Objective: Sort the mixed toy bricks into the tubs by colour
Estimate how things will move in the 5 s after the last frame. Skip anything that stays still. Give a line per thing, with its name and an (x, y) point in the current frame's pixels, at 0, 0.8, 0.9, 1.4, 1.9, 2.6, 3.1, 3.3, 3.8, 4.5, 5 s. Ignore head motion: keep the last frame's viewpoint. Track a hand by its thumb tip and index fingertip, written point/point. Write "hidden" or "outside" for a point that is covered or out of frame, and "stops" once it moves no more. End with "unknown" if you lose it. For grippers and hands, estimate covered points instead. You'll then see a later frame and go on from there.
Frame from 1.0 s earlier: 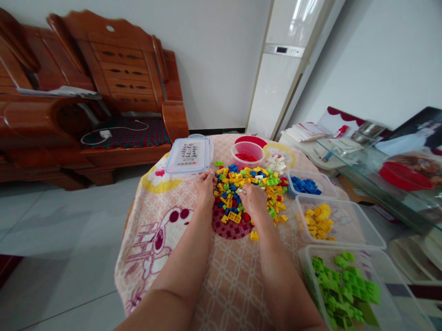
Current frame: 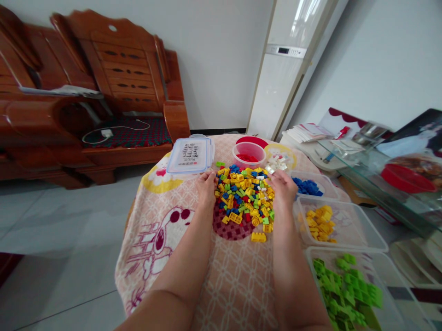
small blue brick: hidden (233, 188) (234, 189) (255, 176) hidden hidden hidden hidden hidden hidden hidden
small blue brick: (238, 200) (238, 200) (238, 200) (238, 200) (238, 200) (238, 200) (244, 190) (255, 183) hidden hidden hidden
right hand: (271, 176)/(273, 172) (240, 192)/(232, 183) (238, 193)/(232, 186) (255, 180)/(254, 175) (292, 181)/(303, 175) (238, 203)/(239, 201) (242, 189)/(243, 189) (255, 182)/(257, 181) (290, 180)/(298, 176) (236, 199)/(234, 195) (239, 196)/(237, 196)

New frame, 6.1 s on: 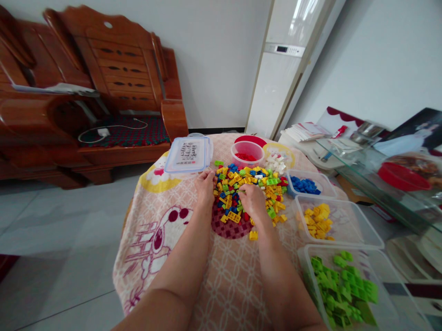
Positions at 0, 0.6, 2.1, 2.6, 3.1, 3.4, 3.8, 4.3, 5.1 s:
small blue brick: hidden hidden (234, 192) (241, 184) hidden hidden hidden hidden hidden
right hand: (240, 192)/(238, 193) (241, 189)/(235, 192) (230, 196)/(234, 193) (237, 186)/(241, 184) (270, 178)/(274, 178) (286, 180)/(297, 176) (254, 179)/(251, 177) (226, 197)/(222, 199) (221, 200)/(218, 199)

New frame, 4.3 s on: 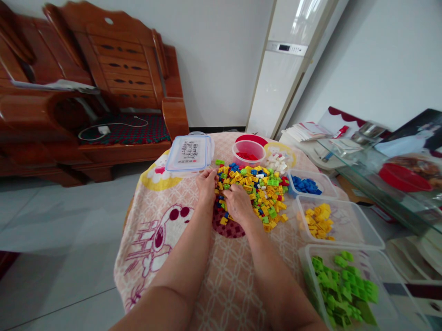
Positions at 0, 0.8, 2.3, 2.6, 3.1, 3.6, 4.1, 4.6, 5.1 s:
right hand: (227, 196)/(223, 198) (222, 199)/(219, 198) (301, 182)/(311, 179) (269, 178)/(267, 177) (238, 206)/(233, 207) (232, 213)/(228, 211) (232, 213)/(232, 211) (234, 202)/(237, 204) (270, 176)/(274, 180)

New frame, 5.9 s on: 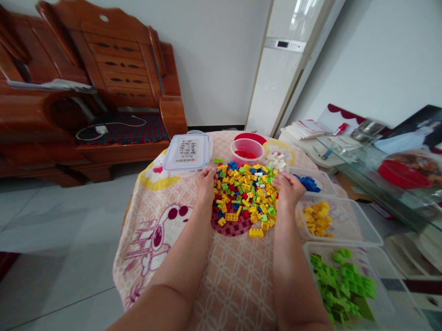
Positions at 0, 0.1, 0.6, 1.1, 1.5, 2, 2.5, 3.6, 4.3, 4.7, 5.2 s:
small blue brick: hidden hidden hidden (235, 203) (235, 202) (237, 197) hidden (250, 177) hidden hidden hidden
right hand: (280, 175)/(280, 172) (264, 178)/(262, 177) (234, 206)/(234, 209) (237, 206)/(233, 204) (239, 199)/(235, 205) (242, 194)/(238, 200) (239, 194)/(239, 197) (249, 178)/(247, 178) (287, 175)/(290, 173) (221, 202)/(217, 202) (228, 198)/(224, 200)

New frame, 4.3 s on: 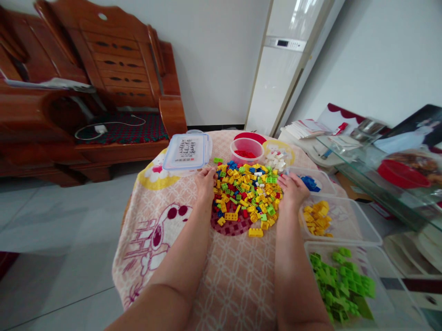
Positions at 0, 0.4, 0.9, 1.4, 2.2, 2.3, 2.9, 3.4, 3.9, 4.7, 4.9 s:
small blue brick: hidden hidden hidden (216, 202) (219, 193) (225, 188) (277, 174) hidden hidden hidden hidden
small blue brick: (220, 214) (220, 214) (220, 214) (220, 214) (220, 214) (220, 214) (220, 214) (220, 214) (220, 214) (243, 188) (249, 182)
right hand: (287, 175)/(290, 172) (220, 201)/(216, 201) (228, 197)/(224, 199) (217, 205)/(216, 204) (221, 194)/(218, 195) (225, 190)/(223, 192) (279, 175)/(280, 174) (263, 175)/(260, 175) (221, 211)/(220, 213) (226, 196)/(229, 197) (249, 179)/(249, 180)

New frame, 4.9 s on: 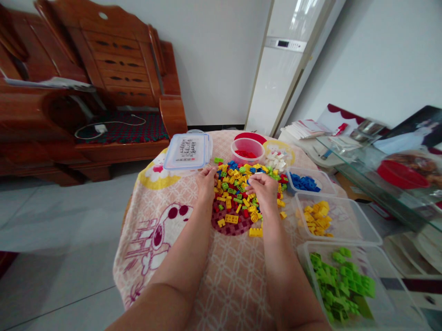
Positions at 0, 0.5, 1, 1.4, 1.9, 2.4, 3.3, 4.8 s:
clear tub of green bricks: (353, 285) (353, 285) (353, 285) (353, 285) (353, 285) (353, 285) (362, 285) (326, 270)
small blue brick: (249, 182) (289, 173) hidden hidden hidden hidden hidden hidden
pile of mixed toy bricks: (248, 191) (248, 191) (248, 190) (249, 192) (247, 199) (251, 206) (255, 220) (255, 220)
left hand: (216, 169)/(218, 171) (219, 168)/(221, 169) (245, 182)/(244, 170) (249, 197)/(255, 194) (227, 190)/(224, 181) (238, 194)/(240, 190) (233, 198)/(236, 194) (250, 227)/(251, 215)
right hand: (250, 179)/(250, 180) (287, 178)/(290, 171) (259, 184)/(260, 178) (256, 200)/(250, 196) (274, 191)/(274, 185) (264, 205)/(257, 199) (319, 270)/(313, 259) (325, 275)/(313, 278)

